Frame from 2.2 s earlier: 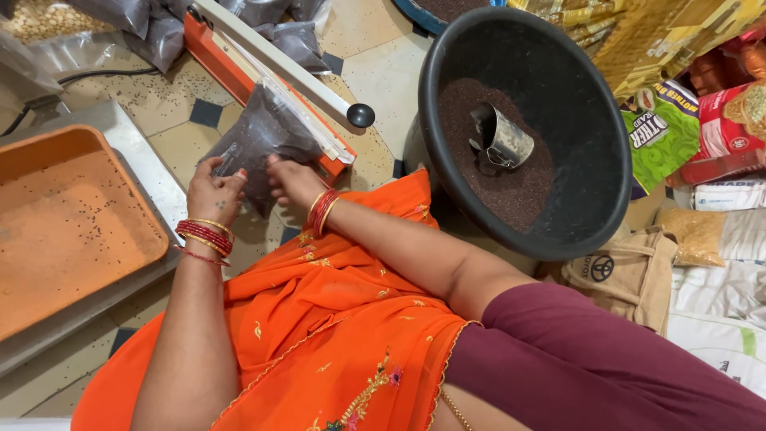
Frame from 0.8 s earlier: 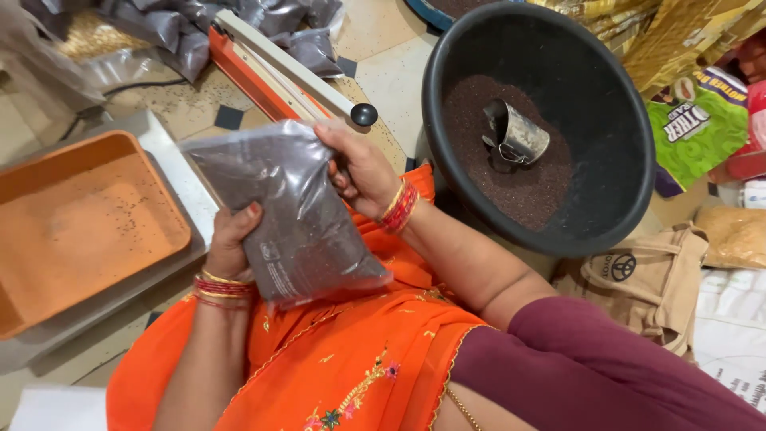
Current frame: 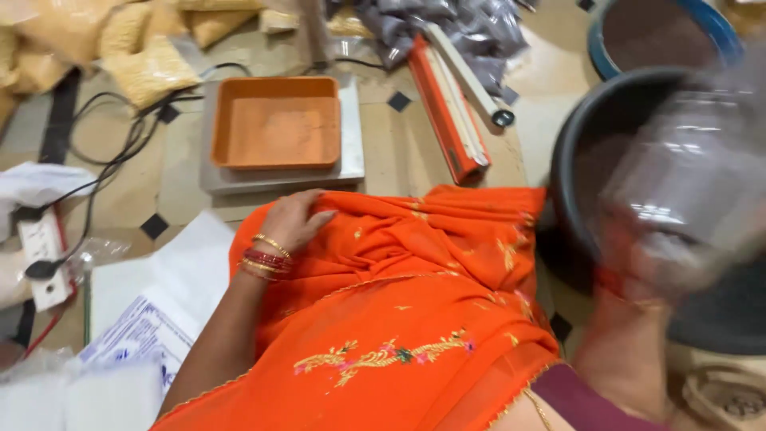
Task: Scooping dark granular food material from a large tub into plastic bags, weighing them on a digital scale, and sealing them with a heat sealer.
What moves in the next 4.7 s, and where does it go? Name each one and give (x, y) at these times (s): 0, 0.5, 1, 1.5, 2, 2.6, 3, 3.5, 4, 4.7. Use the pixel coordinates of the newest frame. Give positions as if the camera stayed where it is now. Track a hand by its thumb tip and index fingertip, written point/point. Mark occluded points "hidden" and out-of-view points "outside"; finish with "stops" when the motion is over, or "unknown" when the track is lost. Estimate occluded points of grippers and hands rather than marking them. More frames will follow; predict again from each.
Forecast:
open clear plastic bag: (191, 263) (191, 263) (191, 263) (191, 263) (127, 266) (394, 173) (424, 156) (447, 190) (418, 183) (402, 165)
steel scooping mug: (653, 224) (653, 224) (653, 224) (653, 224) (653, 224) (653, 224) (653, 224) (653, 224) (653, 224) (622, 235)
left hand: (334, 214)/(325, 194) (282, 224)/(264, 216) (249, 241)/(241, 235) (215, 298)/(182, 293) (170, 270)/(168, 273) (394, 208)/(394, 180) (387, 200)/(384, 183) (397, 211)/(392, 211) (416, 223)/(413, 231) (405, 210)/(419, 196)
right hand: (618, 156)/(569, 149) outside/(398, 3) (337, 171)/(322, 138) (540, 168)/(547, 151) (534, 170)/(546, 148) (402, 195)/(433, 113) (451, 150)/(450, 123) (447, 172)/(438, 165) (570, 143)/(583, 139) (575, 234)/(601, 234)

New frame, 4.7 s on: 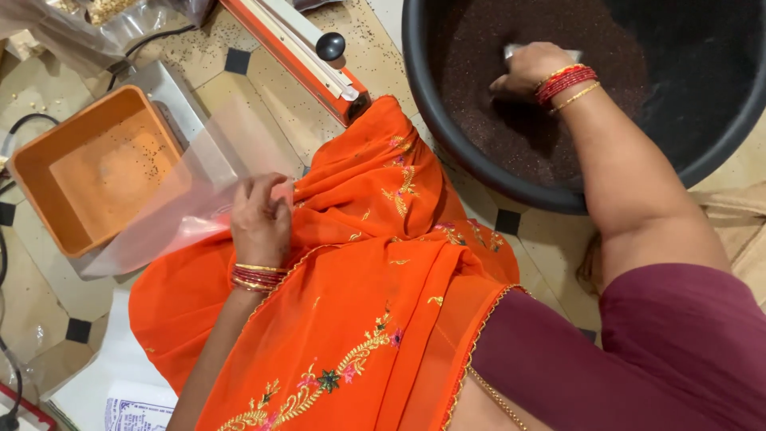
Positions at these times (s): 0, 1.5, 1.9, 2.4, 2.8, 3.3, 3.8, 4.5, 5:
open clear plastic bag: (197, 192) (466, 13) (496, 32) (501, 27) (503, 24) (476, 44) (496, 36) (494, 43) (481, 61)
steel scooping mug: (539, 56) outside outside (537, 105) (534, 80) outside (535, 22) (541, 48) outside
left hand: (278, 202)/(282, 178) (475, 63)/(482, 22) (468, 41)/outside (468, 37)/outside (466, 41)/outside (455, 45)/outside (465, 44)/outside (455, 54)/outside (458, 62)/outside
right hand: (491, 86)/(521, 66) outside (549, 28)/(554, 31) (517, 100)/(517, 93) (560, 53)/(567, 53) (520, 33)/(534, 45) unknown

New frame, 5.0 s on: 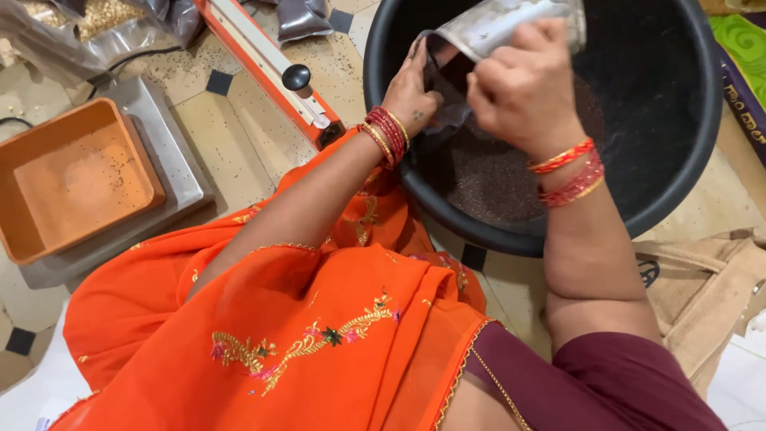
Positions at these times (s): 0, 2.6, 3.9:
open clear plastic bag: (445, 96) (134, 157) (107, 174)
steel scooping mug: (509, 26) (523, 73) (523, 73)
left hand: (431, 95)/(418, 30) (60, 135)/(60, 143) (329, 241)/(306, 246)
right hand: (488, 72)/(506, 90) (460, 95)/(470, 76) (477, 52)/(486, 62)

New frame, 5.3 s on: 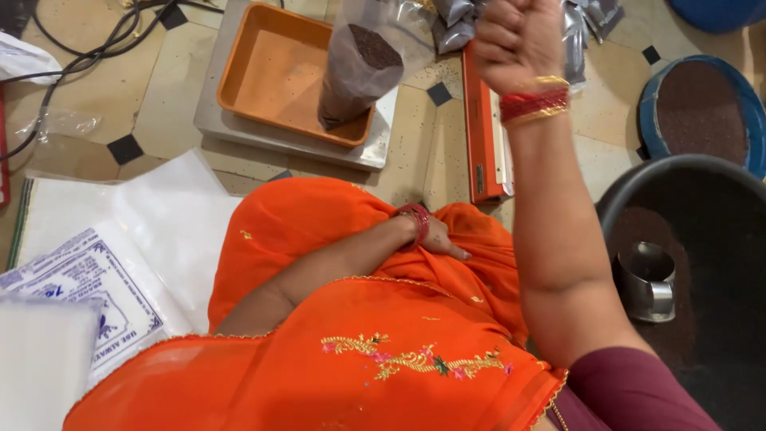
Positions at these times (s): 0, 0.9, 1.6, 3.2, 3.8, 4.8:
left hand: (467, 260)/(444, 239) (468, 252)/(443, 242) (471, 251)/(447, 230) (471, 247)/(448, 238) (479, 233)/(461, 231) (487, 231)/(483, 230)
right hand: outside/(533, 11) (622, 238)/(618, 236) (709, 238)/(711, 252) (591, 269)/(584, 276) (742, 184)/(746, 201) (476, 148)/(470, 156)

